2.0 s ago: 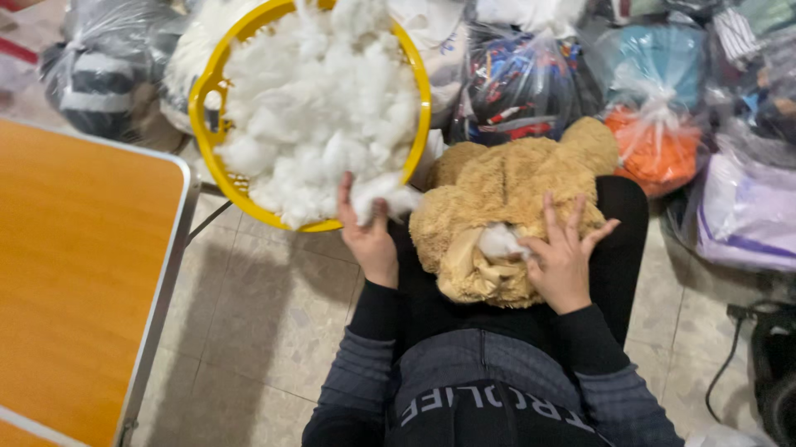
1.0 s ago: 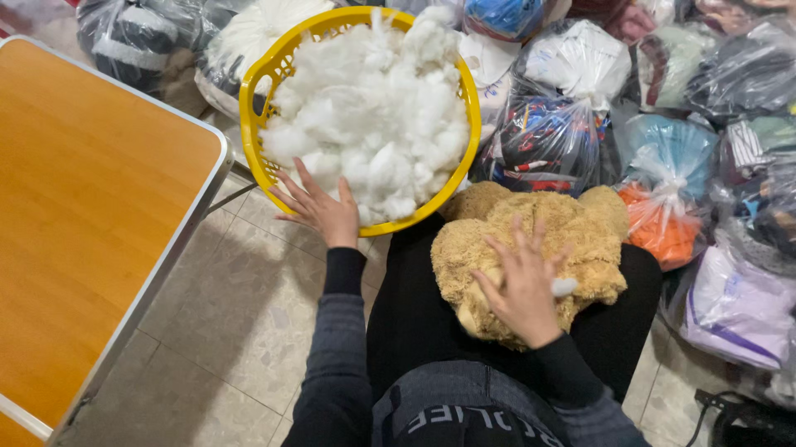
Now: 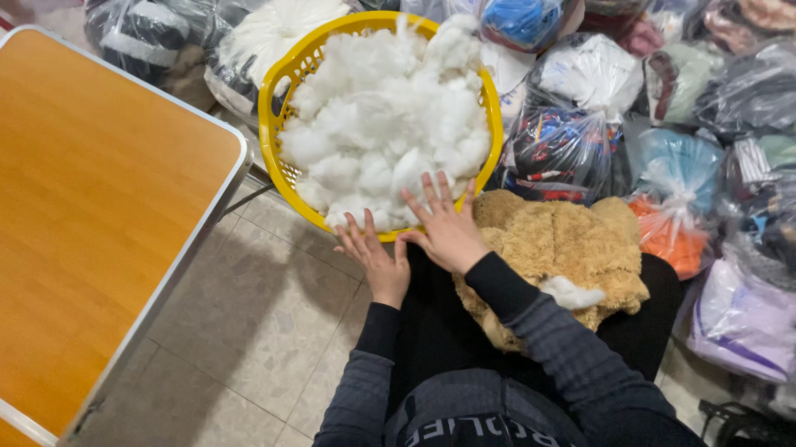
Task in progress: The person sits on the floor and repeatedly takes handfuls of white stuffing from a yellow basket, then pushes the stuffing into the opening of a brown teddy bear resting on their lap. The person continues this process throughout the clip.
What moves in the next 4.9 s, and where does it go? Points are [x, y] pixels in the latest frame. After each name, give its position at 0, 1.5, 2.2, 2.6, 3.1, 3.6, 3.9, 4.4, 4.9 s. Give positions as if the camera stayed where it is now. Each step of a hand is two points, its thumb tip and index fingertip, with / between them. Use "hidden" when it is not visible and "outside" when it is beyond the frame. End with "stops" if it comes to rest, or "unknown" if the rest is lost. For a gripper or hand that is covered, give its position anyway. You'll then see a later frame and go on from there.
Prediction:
brown teddy bear: [551, 261] [572, 271] [555, 267] [560, 260] [551, 265] [544, 266] [554, 264] [542, 266] [553, 265]
white stuffing tuft: [571, 294] [557, 287] [555, 284] [544, 281] [558, 283] [564, 285] [568, 283] [562, 285] [583, 288]
left hand: [402, 236]/[367, 212] [571, 304]/[569, 301] [578, 290]/[578, 289] [572, 304]/[553, 283] [537, 298]/[524, 297] [525, 306]/[512, 303] [591, 310]/[578, 294] [537, 319]/[530, 321] [591, 300]/[596, 278]
right hand: [403, 239]/[405, 192] [593, 313]/[606, 293] [588, 302]/[584, 297] [575, 294]/[577, 285] [594, 296]/[594, 293] [609, 296]/[606, 293] [609, 298]/[608, 298] [610, 292]/[610, 291] [629, 297]/[624, 288]

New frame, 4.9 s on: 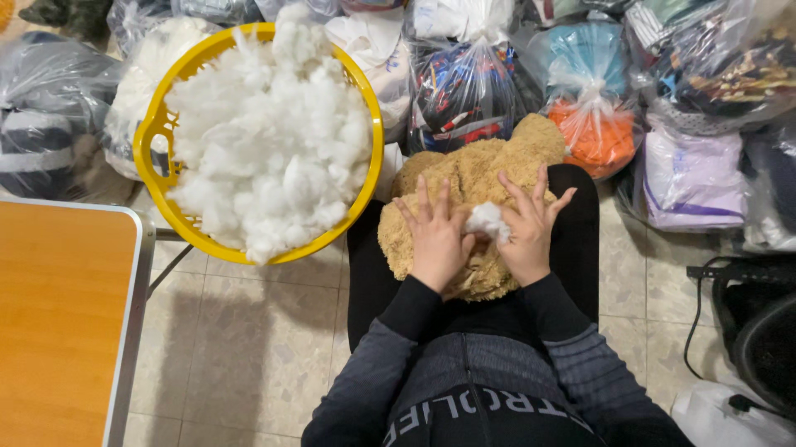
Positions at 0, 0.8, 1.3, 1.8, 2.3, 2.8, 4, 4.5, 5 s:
white stuffing tuft: [486, 222] [476, 207] [413, 209] [268, 223] hidden hidden hidden hidden hidden
left hand: [471, 237]/[467, 215] [451, 210]/[452, 203] [383, 215]/[377, 206] [242, 229]/[245, 235] [181, 208]/[138, 218] [223, 184]/[191, 170] [230, 184]/[178, 177] [446, 243]/[444, 231] [458, 266]/[453, 233]
right hand: [498, 221]/[491, 214] [497, 222]/[487, 202] [465, 224]/[466, 217] [305, 221]/[300, 211] [224, 205]/[197, 154] [237, 188]/[221, 161] [279, 197]/[266, 152] [529, 230]/[537, 209] [495, 250]/[483, 229]

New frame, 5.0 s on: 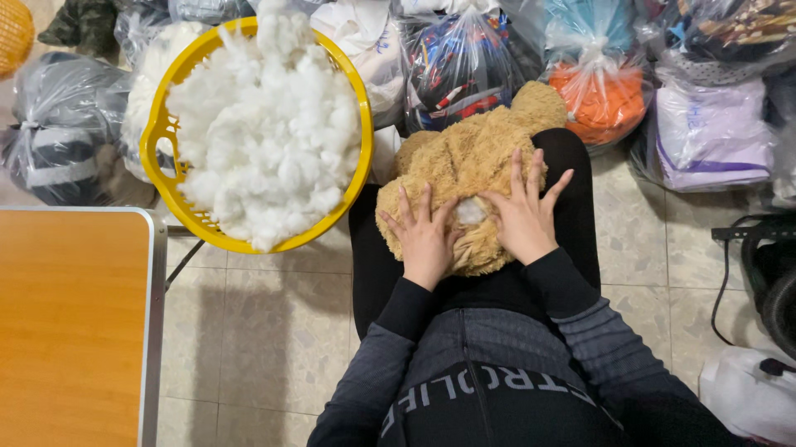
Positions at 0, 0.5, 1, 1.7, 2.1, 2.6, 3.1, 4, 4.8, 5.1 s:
white stuffing tuft: [469, 212] [457, 218] [453, 217] [463, 221] [462, 219] [470, 215] [472, 219] [468, 208] [329, 208] hidden
left hand: [462, 232]/[456, 200] [441, 234]/[435, 233] [429, 240]/[419, 244] [442, 241]/[432, 249] [440, 246]/[431, 248] [468, 229]/[457, 217] [456, 225]/[462, 229] [477, 229]/[464, 186] [349, 226]/[322, 199] [251, 222]/[203, 221]
right hand: [499, 215]/[485, 195] [465, 224]/[470, 214] [467, 217]/[474, 215] [479, 222]/[481, 223] [494, 214]/[482, 218] [493, 219]/[482, 219] [491, 223]/[479, 220] [491, 220]/[486, 198] [402, 233]/[384, 197] [347, 246]/[328, 206]

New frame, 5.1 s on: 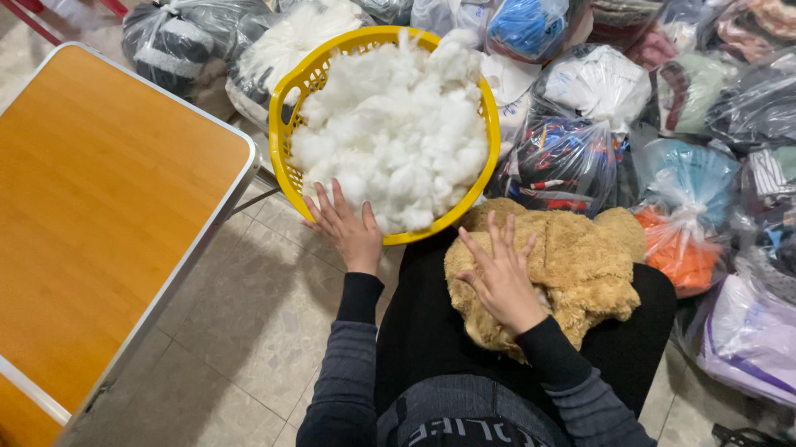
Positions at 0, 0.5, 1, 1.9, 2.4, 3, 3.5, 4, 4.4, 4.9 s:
left hand: [372, 203]/[338, 183] [388, 186]/[354, 160] [388, 195]/[355, 161] [505, 275]/[511, 261] [547, 327]/[544, 302] [548, 323]/[553, 319] [542, 326]/[540, 324] [541, 327]/[542, 321] [550, 327]/[544, 319] [541, 327]/[532, 322]
right hand: [457, 273]/[462, 231] [416, 258]/[421, 213] [404, 251]/[411, 205] [582, 295]/[589, 281] [597, 320]/[590, 307] [552, 313]/[567, 309] [572, 307]/[574, 313] [553, 315]/[561, 312] [543, 319]/[557, 314] [587, 313]/[577, 310]

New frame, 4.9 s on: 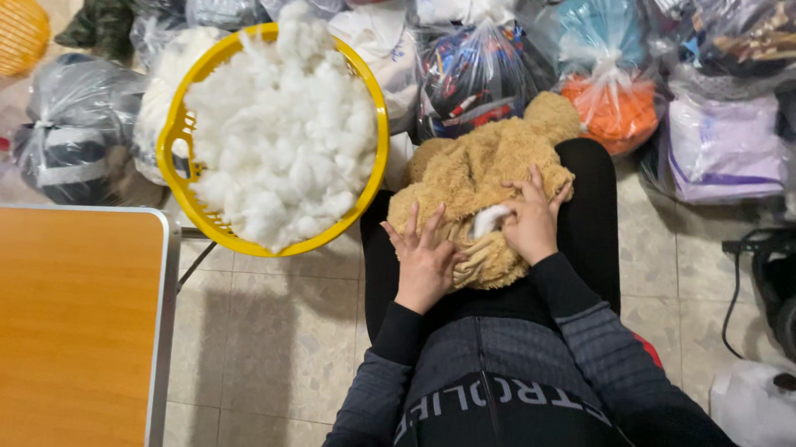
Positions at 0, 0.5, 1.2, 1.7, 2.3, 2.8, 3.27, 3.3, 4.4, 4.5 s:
brown teddy bear: [483, 192] [477, 195] [491, 193] [491, 198] [483, 194] [483, 194] [483, 194] [483, 194] [465, 193] [469, 192]
white stuffing tuft: [489, 220] [473, 225] [498, 213] [484, 195] [323, 206] hidden hidden hidden hidden hidden
left hand: [462, 255]/[452, 255] [465, 259]/[457, 258] [476, 255]/[465, 256] [466, 238]/[449, 206] [338, 216]/[320, 197] [185, 167]/[148, 160] [222, 172]/[187, 153] [220, 171]/[183, 153] [456, 243]/[455, 235] [467, 251]/[464, 239]
right hand: [511, 219]/[500, 221] [467, 246]/[488, 232] [513, 224]/[503, 217] [478, 213]/[486, 179] [359, 232]/[360, 192] [293, 229]/[284, 180] [298, 216]/[280, 186] [298, 217]/[280, 186] [476, 229]/[475, 221] [485, 235]/[475, 226]

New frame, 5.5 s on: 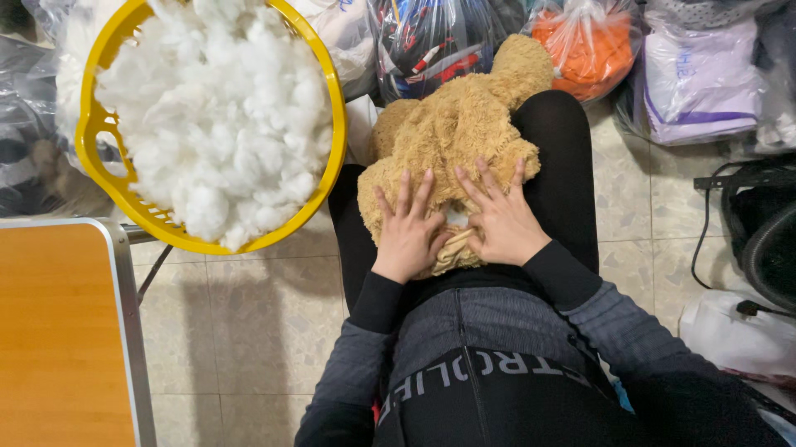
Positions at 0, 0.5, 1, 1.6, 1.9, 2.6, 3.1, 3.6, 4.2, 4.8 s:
brown teddy bear: [454, 155] [452, 156] [449, 159] [450, 160] [452, 158] [449, 161] [444, 164] [449, 169] [447, 165] [437, 181]
white stuffing tuft: [456, 217] [455, 218] [453, 213] [451, 207] [461, 194] [469, 194] [463, 188] [462, 187] [433, 180] [376, 184]
left hand: [449, 234]/[444, 217] [448, 229]/[444, 229] [439, 234]/[437, 236] [434, 225]/[428, 221] [435, 221]/[431, 212] [459, 220]/[455, 196] [449, 208]/[453, 198] [460, 216]/[439, 164] [439, 203]/[421, 201] [396, 205]/[376, 192]
right hand: [474, 233]/[483, 231] [466, 218]/[471, 210] [450, 221]/[459, 211] [452, 218]/[460, 213] [464, 199]/[467, 198] [469, 194]/[472, 187] [475, 198]/[464, 173] [471, 204]/[472, 166] [471, 206]/[466, 167] [460, 193]/[453, 196]

